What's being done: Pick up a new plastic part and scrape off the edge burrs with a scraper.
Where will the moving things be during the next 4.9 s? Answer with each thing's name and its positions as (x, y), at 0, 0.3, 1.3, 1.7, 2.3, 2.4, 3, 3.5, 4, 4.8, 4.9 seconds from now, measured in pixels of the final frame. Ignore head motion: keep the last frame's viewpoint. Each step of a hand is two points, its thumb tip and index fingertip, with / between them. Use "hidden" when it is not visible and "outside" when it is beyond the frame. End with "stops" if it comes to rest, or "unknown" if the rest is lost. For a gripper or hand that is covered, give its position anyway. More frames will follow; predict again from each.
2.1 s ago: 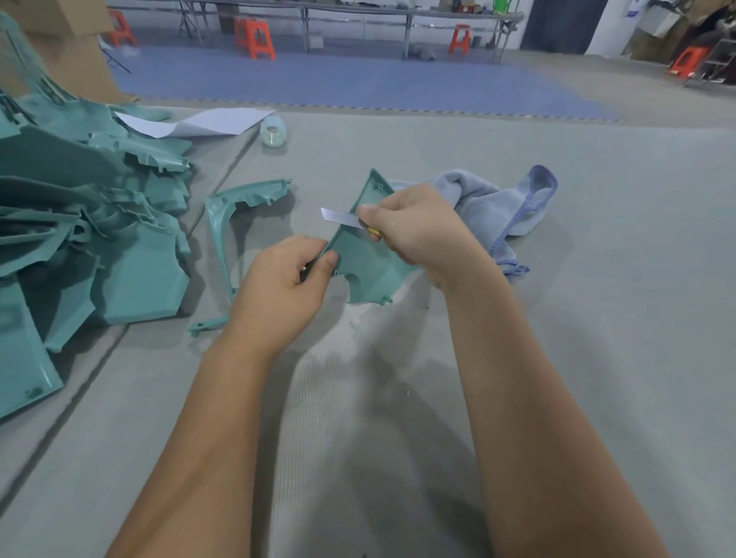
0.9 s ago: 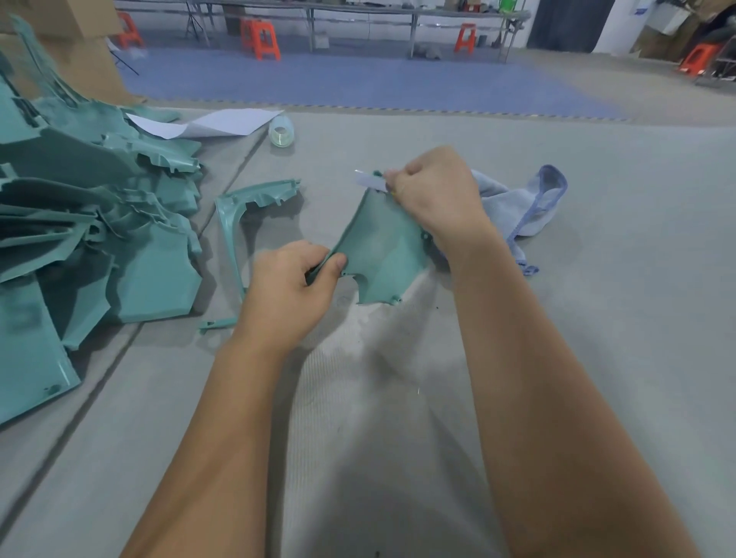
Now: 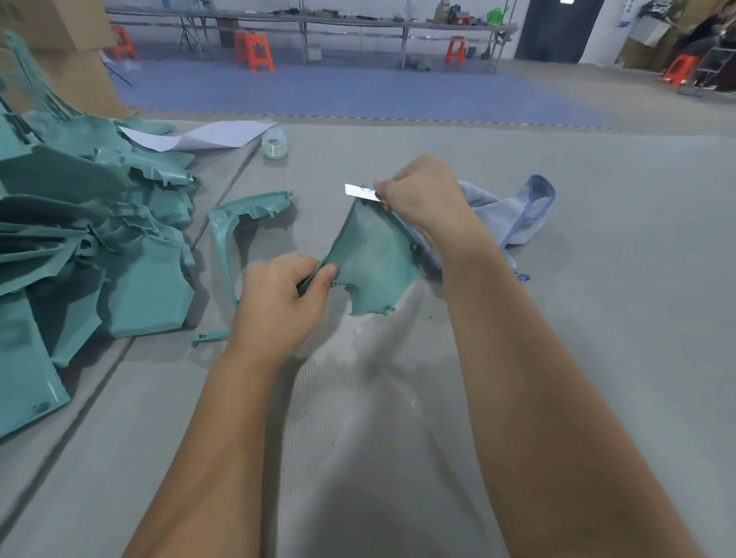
teal plastic panel with long curved arm: (373, 253) (366, 261) (373, 250) (366, 214) (372, 223) (369, 222) (347, 219) (400, 201) (416, 206) (321, 231) (329, 240)
scraper knife with yellow handle: (371, 194) (358, 217) (442, 187) (438, 209) (430, 215) (429, 217) (465, 239) (466, 236) (513, 219) (413, 259) (415, 257)
left hand: (327, 264)/(299, 298) (326, 262)/(302, 298) (325, 261)/(307, 294) (351, 261)/(344, 235) (355, 276)/(350, 248) (353, 277)/(349, 248) (336, 281)/(331, 249) (324, 280)/(328, 285) (290, 254)/(285, 211) (287, 263)/(289, 249) (300, 265)/(305, 254)
right hand: (380, 184)/(397, 202) (365, 205)/(374, 228) (463, 180)/(442, 212) (432, 188)/(427, 211) (396, 220)/(404, 235) (398, 221)/(402, 233) (444, 223)/(425, 243) (440, 232)/(430, 216) (467, 211)/(467, 208) (398, 250)/(408, 257) (405, 247)/(410, 263)

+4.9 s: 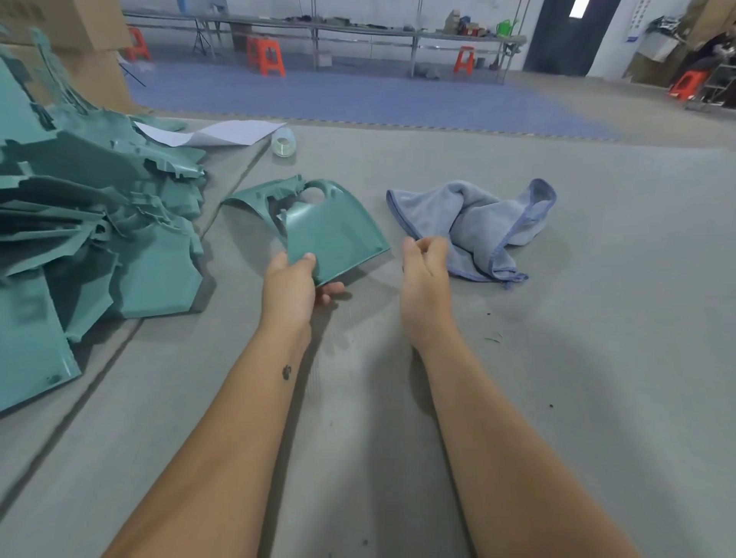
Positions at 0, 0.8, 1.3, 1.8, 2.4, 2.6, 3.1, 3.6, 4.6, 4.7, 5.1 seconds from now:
teal plastic panel with long curved arm: (333, 232) (362, 223) (376, 244) (343, 221) (335, 209) (334, 222) (334, 213) (336, 210) (340, 226) (341, 226) (339, 212)
scraper knife with yellow handle: (416, 251) (430, 238) (408, 229) (393, 248) (355, 271) (379, 255) (345, 275) (348, 264) (385, 242) (410, 245) (337, 267)
left hand: (305, 256)/(310, 245) (322, 251)/(337, 248) (363, 271)/(367, 271) (330, 245)/(340, 255) (322, 258)/(332, 261) (312, 264)/(320, 265) stops
right hand: (406, 241)/(410, 257) (430, 239)/(418, 258) (408, 230)/(389, 243) (398, 236)/(392, 260) (363, 262)/(361, 286) (387, 251)/(386, 275) (353, 264)/(356, 295) (356, 259)/(358, 282) (394, 240)/(397, 273) (417, 237)/(424, 265) (342, 257)/(346, 287)

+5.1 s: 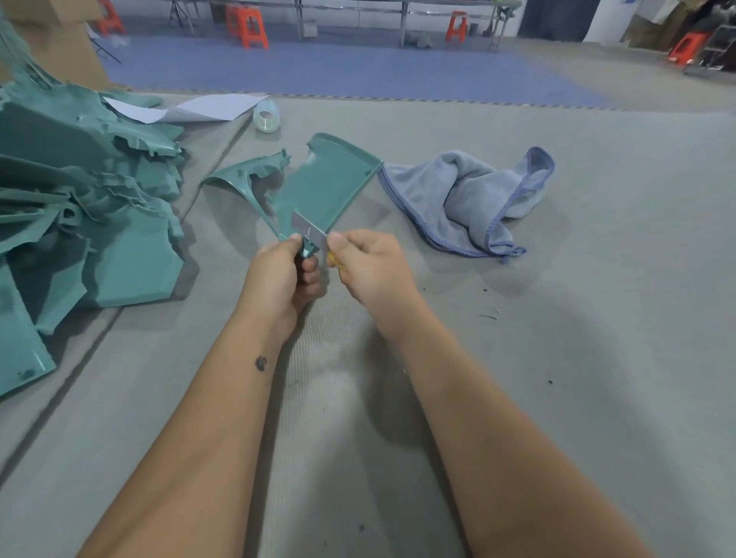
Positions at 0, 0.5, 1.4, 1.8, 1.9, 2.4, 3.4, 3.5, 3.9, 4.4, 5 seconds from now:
teal plastic panel with long curved arm: (325, 186) (320, 187) (335, 198) (344, 196) (326, 182) (327, 188) (328, 172) (325, 174) (330, 178) (309, 183) (330, 187)
scraper knife with yellow handle: (325, 245) (325, 254) (400, 209) (335, 247) (335, 249) (351, 250) (358, 240) (362, 242) (429, 217) (392, 216) (347, 235)
left hand: (299, 239)/(308, 243) (301, 244)/(304, 247) (305, 237)/(309, 245) (304, 232)/(321, 239) (299, 230)/(318, 233) (310, 239)/(329, 241) (316, 237)/(329, 232) (312, 235)/(325, 231) (313, 235)/(326, 236) (307, 232)/(316, 233) (312, 236)/(313, 239)
right hand: (331, 235)/(335, 266) (336, 237)/(351, 271) (411, 202)/(412, 233) (346, 233)/(344, 264) (347, 236)/(345, 267) (361, 236)/(371, 270) (356, 256)/(348, 214) (359, 256)/(345, 224) (452, 205)/(413, 215) (395, 209)/(386, 219) (358, 222)/(361, 252)

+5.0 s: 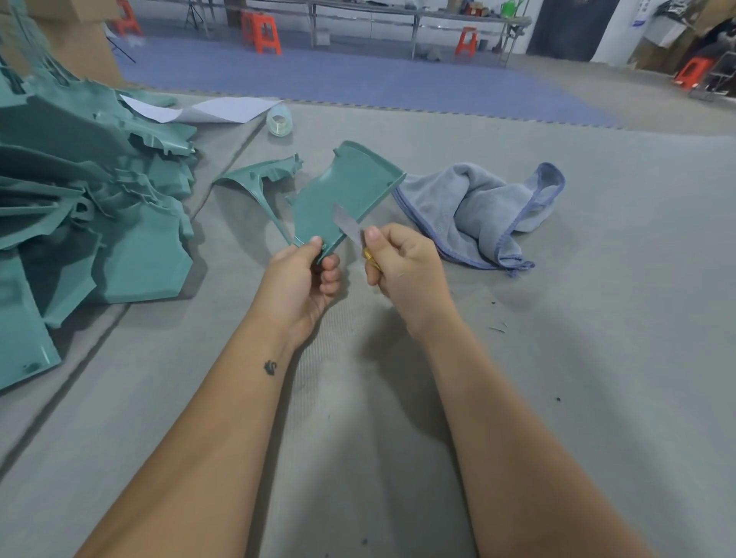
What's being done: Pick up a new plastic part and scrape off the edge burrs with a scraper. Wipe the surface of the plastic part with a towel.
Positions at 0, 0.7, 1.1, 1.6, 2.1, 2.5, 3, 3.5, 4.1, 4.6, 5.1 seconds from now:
teal plastic panel with long curved arm: (343, 193) (344, 200) (355, 207) (360, 207) (323, 216) (278, 124) (340, 193) (359, 191) (316, 182) (305, 160) (313, 144)
scraper knife with yellow handle: (361, 242) (362, 237) (436, 235) (389, 271) (388, 276) (388, 276) (388, 276) (388, 276) (388, 276) hidden hidden
light blue towel: (483, 214) (483, 214) (483, 214) (483, 214) (483, 214) (483, 214) (483, 214) (483, 214) (501, 227) (456, 256) (452, 261)
left hand: (323, 241)/(324, 244) (321, 249)/(324, 251) (322, 252)/(326, 252) (325, 243)/(341, 236) (254, 232)/(297, 207) (198, 218)/(267, 204) (361, 266)/(372, 272) (368, 270)/(376, 297) (348, 254)/(362, 271) (353, 227)/(352, 239) (348, 220)/(360, 232)
right hand: (370, 229)/(371, 260) (373, 228)/(374, 256) (441, 218)/(440, 242) (405, 257)/(413, 210) (388, 202)/(401, 167) (369, 127)/(379, 138) (371, 241)/(363, 241) (409, 211)/(403, 239) (449, 193)/(453, 205) (339, 269)/(354, 292) (349, 267)/(354, 265)

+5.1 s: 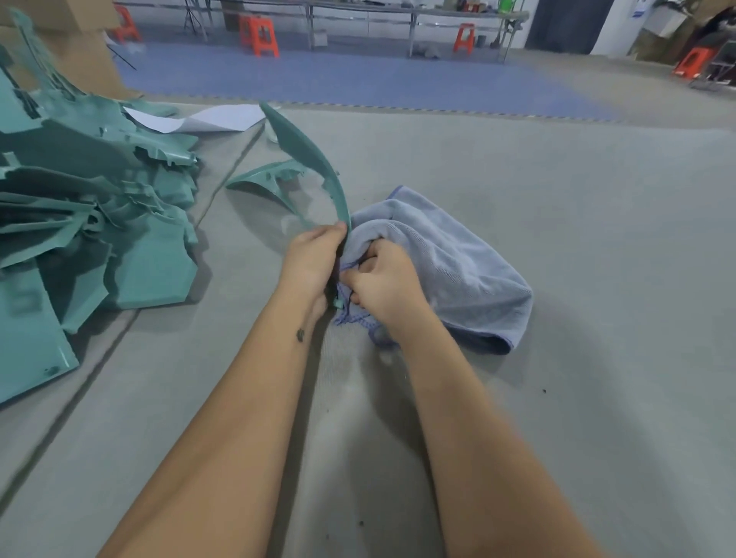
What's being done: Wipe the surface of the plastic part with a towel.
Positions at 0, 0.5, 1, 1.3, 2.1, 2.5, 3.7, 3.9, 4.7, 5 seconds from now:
teal plastic panel with long curved arm: (308, 155) (332, 155) (317, 183) (319, 206) (361, 207) (369, 219) (366, 209) (342, 218) (377, 215) (395, 220)
light blue towel: (442, 262) (452, 268) (455, 259) (454, 252) (469, 256) (478, 260) (492, 254) (482, 231) (494, 232) (492, 245)
left hand: (343, 225)/(355, 236) (371, 236)/(365, 275) (388, 289)/(364, 305) (370, 326)/(333, 336) (387, 300)/(386, 314) (384, 311)/(381, 335) (363, 267)/(366, 270) (343, 276)/(345, 271) (363, 275)/(373, 257) (372, 280)/(374, 257)
right hand: (346, 270)/(349, 268) (373, 245)/(369, 252) (383, 238)/(376, 240) (364, 233)/(368, 256) (405, 217)/(401, 234) (407, 221)/(396, 228) (474, 176)/(447, 197) (418, 176)/(422, 190) (443, 174)/(421, 162) (436, 164)/(414, 188)

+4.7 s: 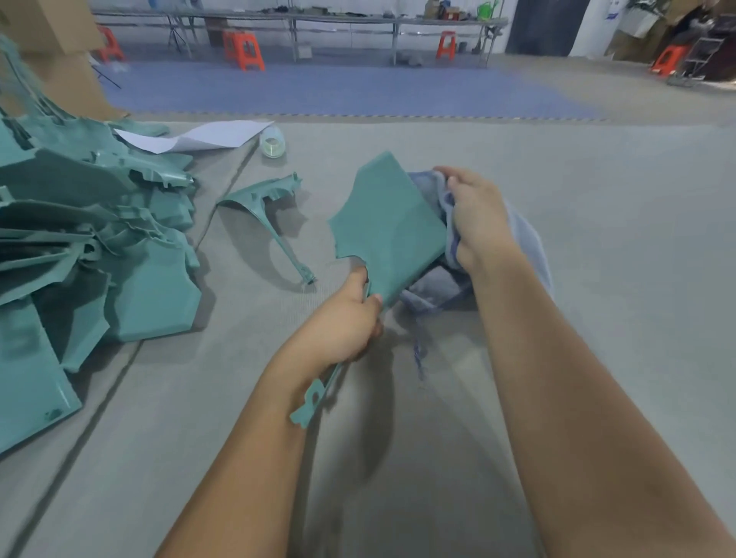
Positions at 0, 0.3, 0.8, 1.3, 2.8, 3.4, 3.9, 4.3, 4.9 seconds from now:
teal plastic panel with long curved arm: (385, 230) (404, 234) (397, 222) (341, 196) (331, 211) (347, 186) (358, 173) (354, 166) (343, 215)
light blue towel: (506, 242) (506, 256) (513, 264) (463, 250) (463, 266) (478, 267) (482, 272) stops
left hand: (374, 292)/(382, 273) (383, 297)/(383, 272) (382, 283)/(389, 292) (368, 277)/(379, 275) (346, 276)/(353, 277) (351, 258)/(362, 260) (340, 243)/(325, 222) (332, 240)/(333, 226) (314, 229)/(325, 234)
right hand: (448, 185)/(426, 173) (442, 176)/(420, 200) (451, 202)/(453, 230) (376, 204)/(368, 207) (375, 240)/(372, 242) (395, 217)/(388, 243) (388, 205)/(375, 198) (382, 208)/(368, 204) (372, 232)/(361, 248)

